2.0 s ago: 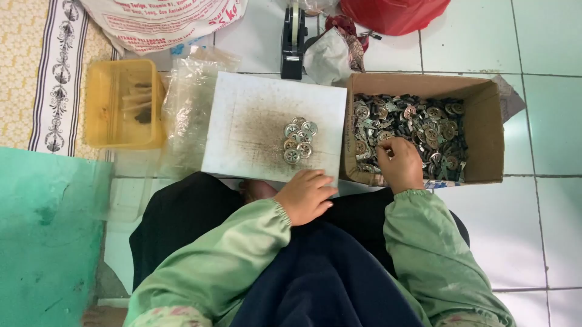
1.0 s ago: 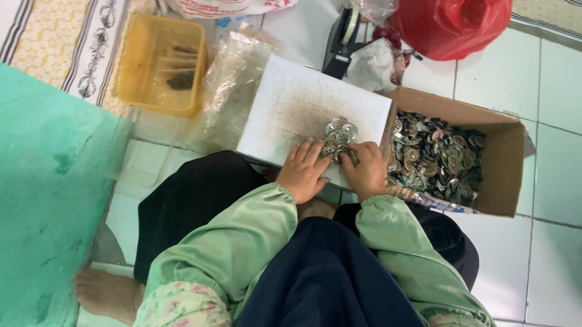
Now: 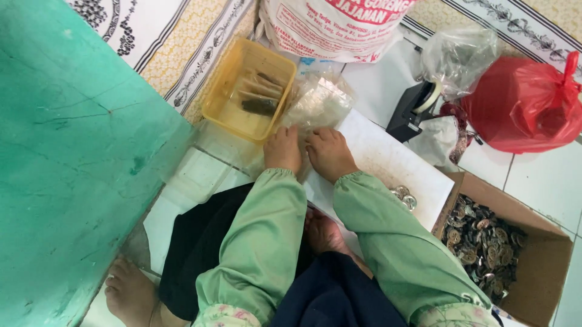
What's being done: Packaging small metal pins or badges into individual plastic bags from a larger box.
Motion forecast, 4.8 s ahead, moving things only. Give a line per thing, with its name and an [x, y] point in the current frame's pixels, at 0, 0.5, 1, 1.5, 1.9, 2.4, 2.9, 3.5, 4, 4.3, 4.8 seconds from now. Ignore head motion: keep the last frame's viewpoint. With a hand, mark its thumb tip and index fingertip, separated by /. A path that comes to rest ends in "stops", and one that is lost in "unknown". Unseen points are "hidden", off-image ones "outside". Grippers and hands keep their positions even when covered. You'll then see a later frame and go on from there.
small clear plastic bag: [320, 104] [324, 108] [371, 170] [383, 253] [354, 238] [354, 265] [391, 259] [384, 268] [392, 266] [367, 270] [391, 293]
left hand: [292, 147]/[295, 129] [305, 140]/[303, 142] [356, 210]/[352, 215] [369, 257]/[370, 240] [351, 213]/[348, 194] [375, 259]/[369, 230] [377, 313]/[381, 293] [387, 301]/[390, 300] [404, 315]/[405, 319] [393, 306]/[404, 300] [386, 300]/[410, 298]
right hand: [307, 148]/[307, 141] [311, 148]/[313, 138] [360, 217]/[369, 194] [378, 296]/[381, 296] [375, 289]/[373, 290] [392, 279]/[387, 296] [386, 287]/[386, 301] [380, 291]/[385, 282] [390, 289]/[395, 302] [386, 293]/[395, 311] [399, 241]/[408, 230]

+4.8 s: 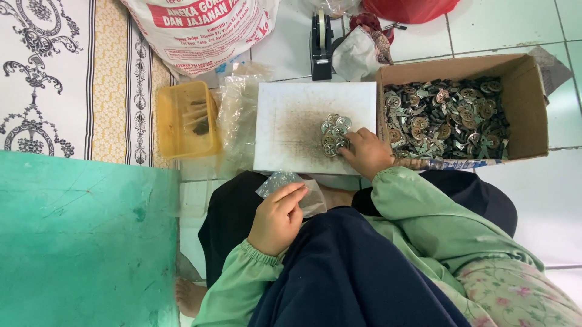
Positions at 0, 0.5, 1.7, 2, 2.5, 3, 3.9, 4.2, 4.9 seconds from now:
small clear plastic bag: [293, 192] [305, 163] [302, 153] [309, 165] [309, 152] [306, 168] [304, 173] [299, 166] [303, 162]
round metal badge: hidden hidden [351, 135] [321, 153] hidden hidden hidden hidden hidden
left hand: [295, 200]/[309, 187] [291, 168]/[303, 150] [278, 159]/[288, 138] [290, 162]/[300, 139] [277, 168]/[283, 141] [290, 175]/[302, 153] [284, 183]/[290, 158] [280, 172]/[290, 149] [287, 167]/[297, 143]
right hand: [343, 152]/[348, 138] [349, 148]/[343, 142] [354, 136]/[349, 131] [336, 144]/[321, 151] [335, 133]/[334, 124] [332, 160]/[338, 142] [355, 118]/[351, 111] [336, 143]/[332, 134] [337, 156]/[332, 149]

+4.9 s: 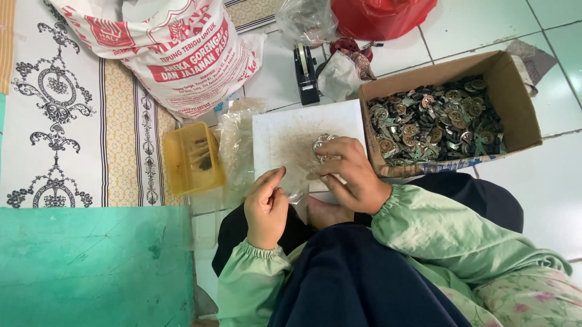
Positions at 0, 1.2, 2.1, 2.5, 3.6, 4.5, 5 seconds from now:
round metal badge: hidden [329, 161] [329, 161] [329, 161] [326, 156] [291, 181] hidden
left hand: [280, 191]/[285, 168] [278, 195]/[283, 173] [271, 194]/[277, 173] [282, 201]/[287, 180] [272, 199]/[277, 178] [284, 195]/[290, 173] [265, 197]/[270, 174]
right hand: [321, 177]/[316, 171] [343, 156]/[346, 148] [340, 144]/[337, 136] [341, 150]/[343, 137] [326, 161]/[335, 153] [300, 177]/[294, 173] [328, 156]/[332, 147]

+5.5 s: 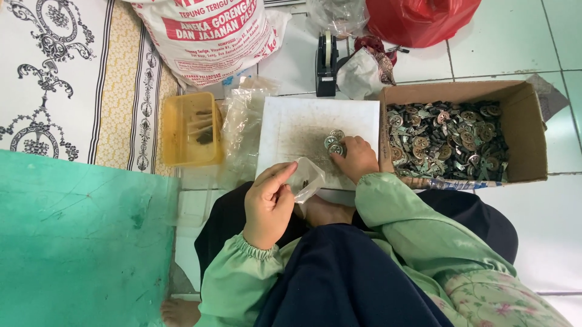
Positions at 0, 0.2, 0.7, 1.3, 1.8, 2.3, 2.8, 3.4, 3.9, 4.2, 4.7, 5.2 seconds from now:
small clear plastic bag: [306, 180] [305, 184] [307, 179] [311, 181] [296, 179] [307, 175] [306, 195] [307, 189] [325, 219] [343, 228] [366, 238] [382, 262]
round metal badge: [336, 151] [337, 151] [333, 168] hidden hidden hidden hidden hidden hidden hidden hidden hidden
round metal badge: [337, 135] [337, 135] [337, 135] [337, 135] [337, 135] [335, 135] [333, 134] [332, 169] hidden hidden hidden hidden
left hand: [287, 188]/[297, 162] [288, 191]/[298, 168] [291, 182]/[300, 159] [286, 187]/[299, 162] [277, 187]/[284, 163] [295, 180]/[303, 156] [286, 204]/[297, 180] [289, 195]/[301, 171] [310, 217]/[334, 199] [324, 239]/[343, 232] [354, 251]/[348, 250] [380, 305]/[375, 303]
right hand: [333, 156]/[343, 145] [335, 155]/[343, 147] [344, 169]/[343, 170] [346, 137]/[342, 132] [335, 147]/[334, 137] [322, 162]/[315, 149] [338, 140]/[335, 125] [345, 165]/[345, 171] [362, 191]/[338, 201] [364, 227]/[360, 221] [388, 240]/[389, 235] [395, 257]/[394, 252]

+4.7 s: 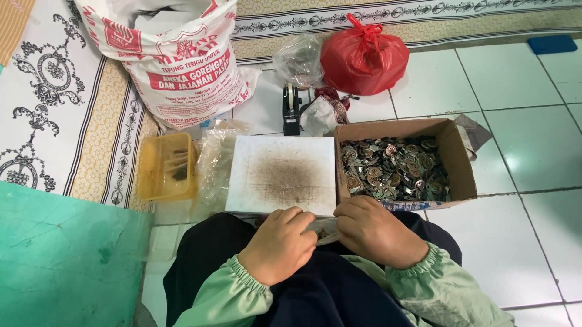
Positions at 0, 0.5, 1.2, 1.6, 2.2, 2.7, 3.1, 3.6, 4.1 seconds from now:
small clear plastic bag: [324, 232] [335, 248] [324, 196] [309, 135] [309, 166] [311, 176] stops
left hand: [314, 244]/[309, 243] [334, 282]/[329, 281] [310, 177]/[317, 180] [299, 150]/[315, 138] [308, 189]/[307, 185] [309, 170]/[306, 150] [310, 176]/[307, 153] [309, 181]/[307, 156] [308, 185]/[306, 160]
right hand: [342, 233]/[342, 228] [347, 245]/[345, 240] [346, 181]/[348, 178] [338, 144]/[333, 139] [327, 181]/[324, 175] [313, 172]/[312, 152] [313, 173]/[311, 152] [311, 174]/[310, 152] [315, 187]/[310, 166]

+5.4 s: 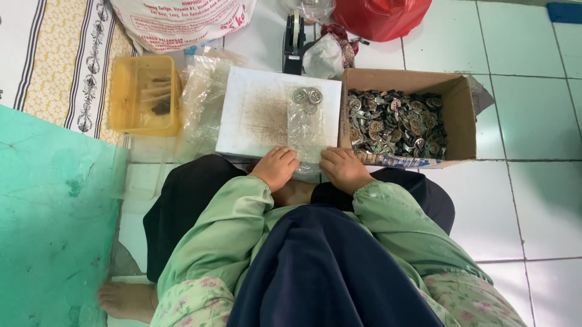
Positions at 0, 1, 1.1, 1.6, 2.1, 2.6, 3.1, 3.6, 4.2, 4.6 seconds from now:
left hand: [297, 164]/[296, 162] [291, 149]/[293, 132] [298, 147]/[294, 140] [297, 156]/[294, 153] [301, 164]/[295, 161] [294, 156]/[294, 151] [304, 166]/[305, 158] [299, 163]/[302, 161] [303, 162]/[300, 156] [299, 160]/[295, 158]
right hand: [327, 168]/[321, 162] [320, 150]/[323, 139] [319, 151]/[323, 139] [307, 162]/[309, 152] [317, 163]/[316, 158] [320, 159]/[319, 148] [318, 158]/[320, 149] [317, 165]/[315, 160] [315, 157]/[318, 148] [309, 166]/[312, 156]

